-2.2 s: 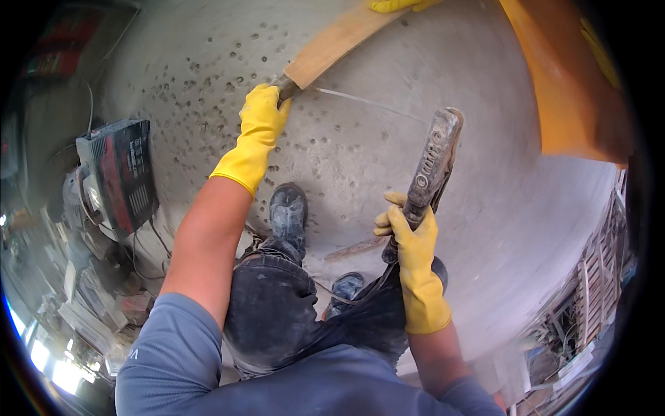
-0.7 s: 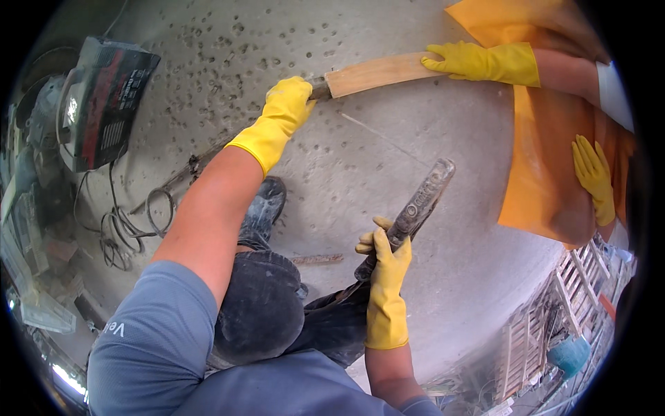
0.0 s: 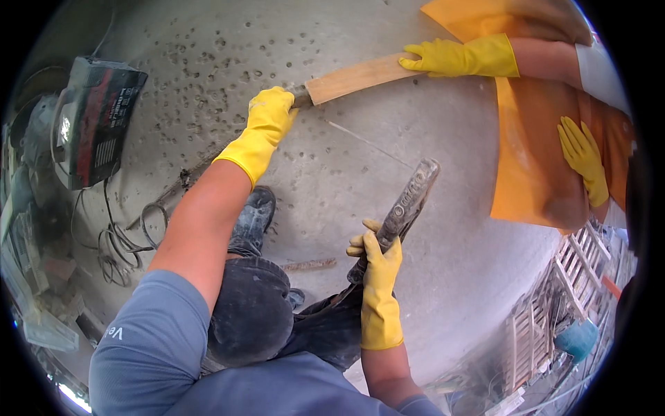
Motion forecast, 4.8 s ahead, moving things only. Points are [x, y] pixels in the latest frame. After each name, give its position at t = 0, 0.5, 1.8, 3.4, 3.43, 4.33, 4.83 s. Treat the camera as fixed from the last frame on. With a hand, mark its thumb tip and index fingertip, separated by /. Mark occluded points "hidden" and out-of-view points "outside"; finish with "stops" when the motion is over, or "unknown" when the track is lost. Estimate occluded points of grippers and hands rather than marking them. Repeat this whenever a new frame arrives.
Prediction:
welding electrode holder with rod: [403, 211] [404, 214] [398, 206] [391, 202] stops

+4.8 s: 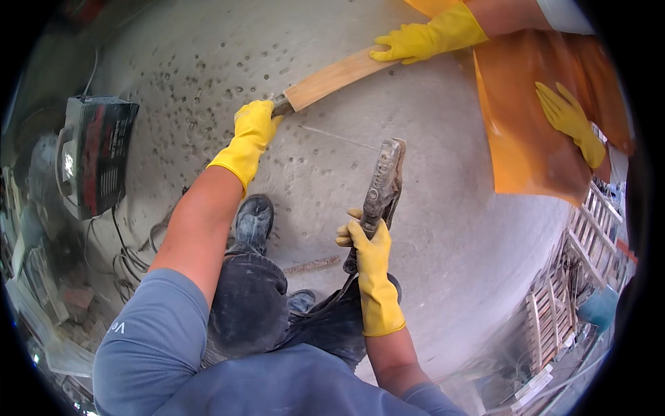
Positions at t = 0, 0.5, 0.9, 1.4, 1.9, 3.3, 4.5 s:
welding electrode holder with rod: [381, 192] [383, 192] [384, 193] [383, 192] [380, 192] [382, 192] [338, 180]
left hand: [278, 117]/[270, 114] [279, 118]/[270, 115] [279, 119]/[271, 116] [278, 119]/[272, 116] [277, 120]/[271, 116] [262, 128]/[260, 123] [264, 127]/[263, 121]
right hand: [353, 220]/[354, 212] [353, 221]/[354, 213] [355, 221]/[355, 213] [354, 222]/[355, 213] [351, 222]/[352, 213] [354, 221]/[353, 213] [317, 216]/[328, 207]

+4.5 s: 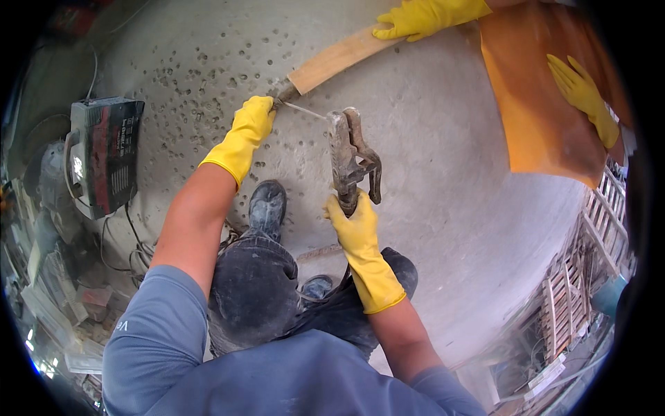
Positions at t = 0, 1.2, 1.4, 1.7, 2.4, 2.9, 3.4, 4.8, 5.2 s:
welding electrode holder with rod: [349, 161] [357, 165] [359, 167] [358, 166] [363, 167] [343, 162] [334, 162] [338, 158] [341, 156]
left hand: [272, 112]/[271, 107] [272, 112]/[273, 82] [273, 111]/[273, 82] [275, 107]/[280, 85] [274, 111]/[273, 90] [276, 130]/[254, 94] [296, 108]/[280, 72] stops
right hand: [330, 199]/[341, 190] [337, 200]/[348, 192] [340, 200]/[351, 192] [340, 201]/[350, 192] [342, 199]/[351, 190] [329, 198]/[343, 186] [327, 196]/[343, 182] [331, 191]/[343, 180] [334, 190]/[346, 177]

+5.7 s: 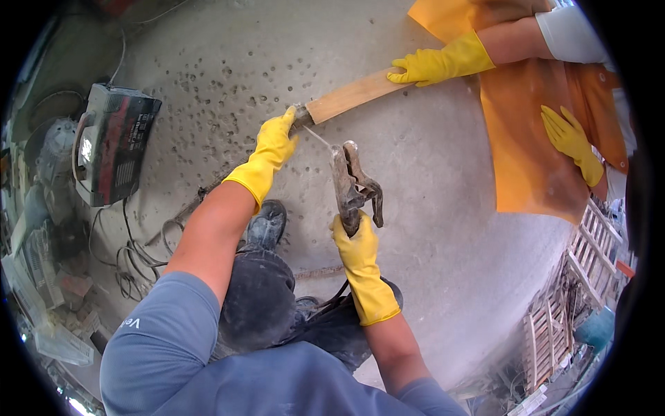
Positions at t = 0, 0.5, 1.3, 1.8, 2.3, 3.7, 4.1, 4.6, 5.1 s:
welding electrode holder with rod: [351, 189] [357, 194] [353, 191] [348, 189] [342, 189] [346, 189] [336, 188] [348, 187] [352, 186]
left hand: [296, 137]/[293, 108] [298, 129]/[292, 125] [298, 129]/[294, 125] [299, 136]/[294, 113] [307, 136]/[298, 104] [307, 134]/[299, 103] [308, 135]/[297, 104] stops

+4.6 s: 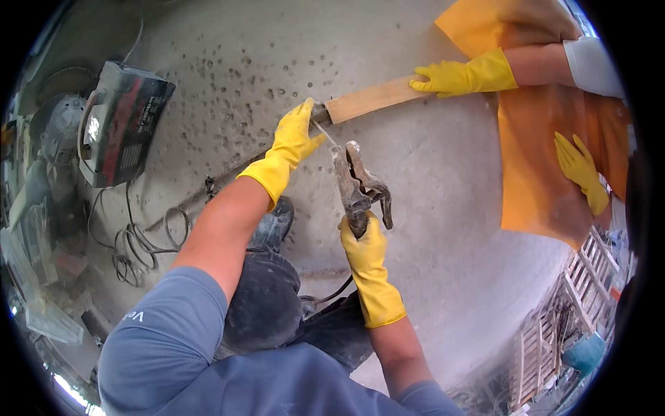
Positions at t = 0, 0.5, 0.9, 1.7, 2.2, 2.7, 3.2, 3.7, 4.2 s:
welding electrode holder with rod: [356, 189] [361, 189] [356, 185] [390, 211] [392, 215] [387, 211] [372, 205] [370, 281] [362, 321]
small dark metal piece: [320, 115] [320, 115] [320, 115] [316, 114] [314, 112] [283, 129] [225, 205] [148, 344] [103, 395]
left hand: [318, 132]/[309, 99] [319, 134]/[307, 101] [309, 138]/[296, 103] [309, 122]/[305, 109] [305, 120]/[300, 114] [277, 138]/[272, 115] [221, 215]/[219, 188] [157, 343]/[144, 320] [111, 380]/[96, 357]
right hand: [345, 218]/[358, 209] [347, 218]/[359, 208] [344, 221]/[359, 209] [363, 241]/[372, 235] [365, 242]/[374, 234] [362, 238]/[370, 229] [355, 239]/[365, 234] [347, 312]/[358, 302] [335, 347]/[349, 334]

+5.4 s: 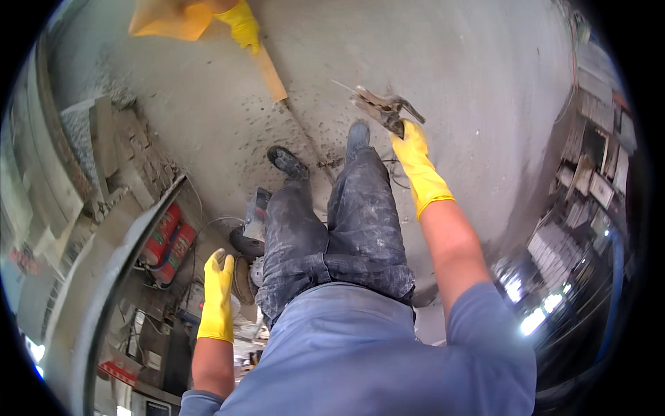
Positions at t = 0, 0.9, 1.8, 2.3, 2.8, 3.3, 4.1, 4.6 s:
welding electrode holder with rod: [382, 110] [370, 75] [369, 78] [368, 79] [366, 80] stops
small dark metal piece: [221, 256] [266, 129] [269, 119] [268, 118] [263, 114] stops
left hand: [230, 258]/[222, 251] [275, 128]/[267, 130] [282, 121]/[273, 128] [280, 118]/[274, 124] [272, 108]/[267, 115] [273, 109]/[266, 115] [275, 110]/[266, 115] [279, 107]/[268, 114]
right hand: [392, 131]/[397, 121] [365, 102]/[372, 99] [367, 100]/[372, 96] [365, 101]/[371, 97] [363, 98]/[369, 96] stops

